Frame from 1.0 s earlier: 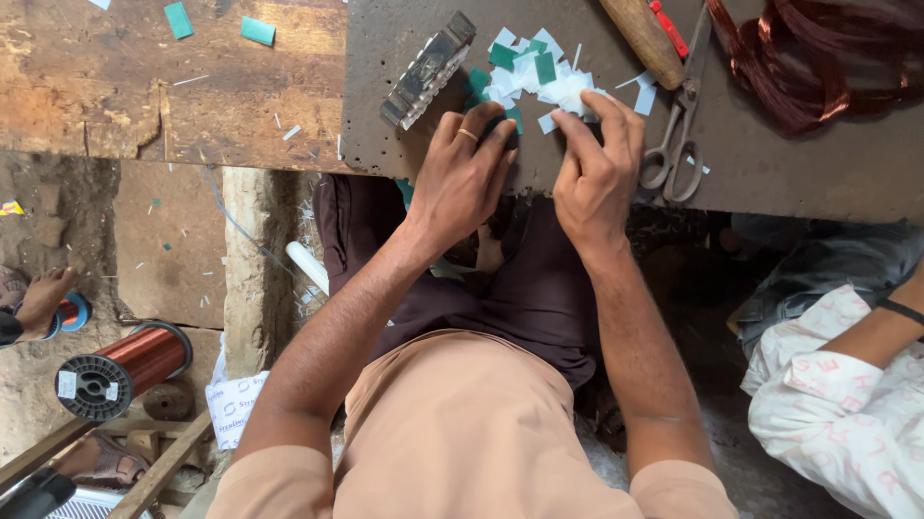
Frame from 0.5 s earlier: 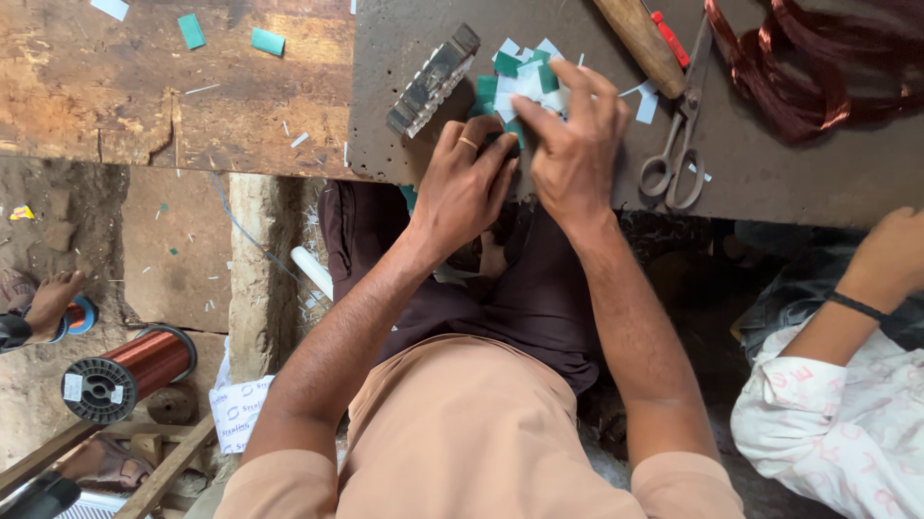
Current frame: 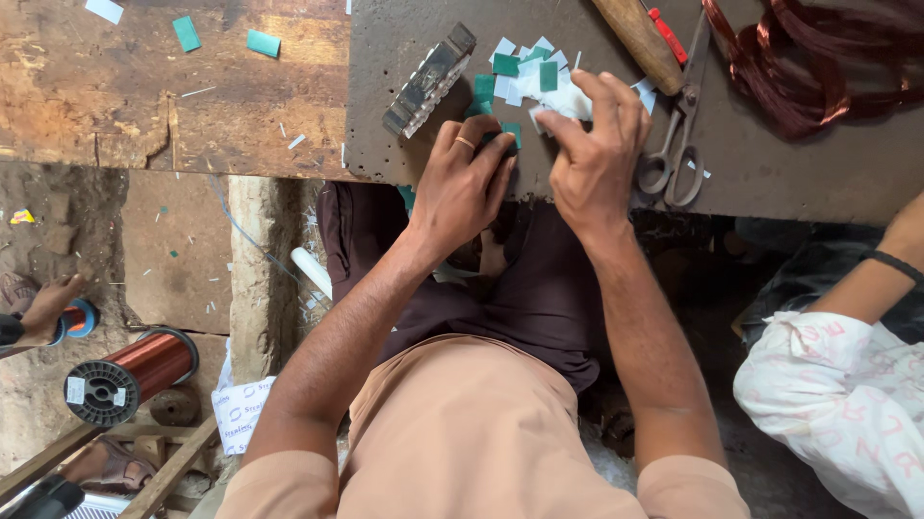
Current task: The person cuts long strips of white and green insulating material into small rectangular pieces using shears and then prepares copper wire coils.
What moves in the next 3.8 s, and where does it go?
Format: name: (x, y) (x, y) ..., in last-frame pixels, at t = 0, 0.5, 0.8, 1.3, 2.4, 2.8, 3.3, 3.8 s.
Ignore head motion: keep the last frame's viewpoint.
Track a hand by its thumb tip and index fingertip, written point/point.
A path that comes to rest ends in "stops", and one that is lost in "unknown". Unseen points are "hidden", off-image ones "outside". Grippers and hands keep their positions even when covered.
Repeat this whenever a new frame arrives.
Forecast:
green insulation piece: (549, 76) (549, 76) (521, 99) (507, 112) (508, 114) (508, 114) hidden hidden
green insulation piece: (536, 56) (536, 56) (536, 56) (536, 56) (536, 56) (545, 71) (524, 99) (522, 99)
left hand: (509, 159)/(508, 134) (507, 160)/(508, 135) (507, 159)/(507, 130) (517, 157)/(510, 115) (514, 157)/(509, 120) (516, 158)/(510, 120) (517, 157)/(511, 104) (524, 159)/(513, 109)
right hand: (564, 124)/(530, 110) (576, 123)/(548, 105) (567, 120)/(532, 102) (565, 123)/(530, 96) (593, 115)/(557, 93) (572, 120)/(538, 96) (570, 125)/(537, 98) (578, 124)/(548, 96)

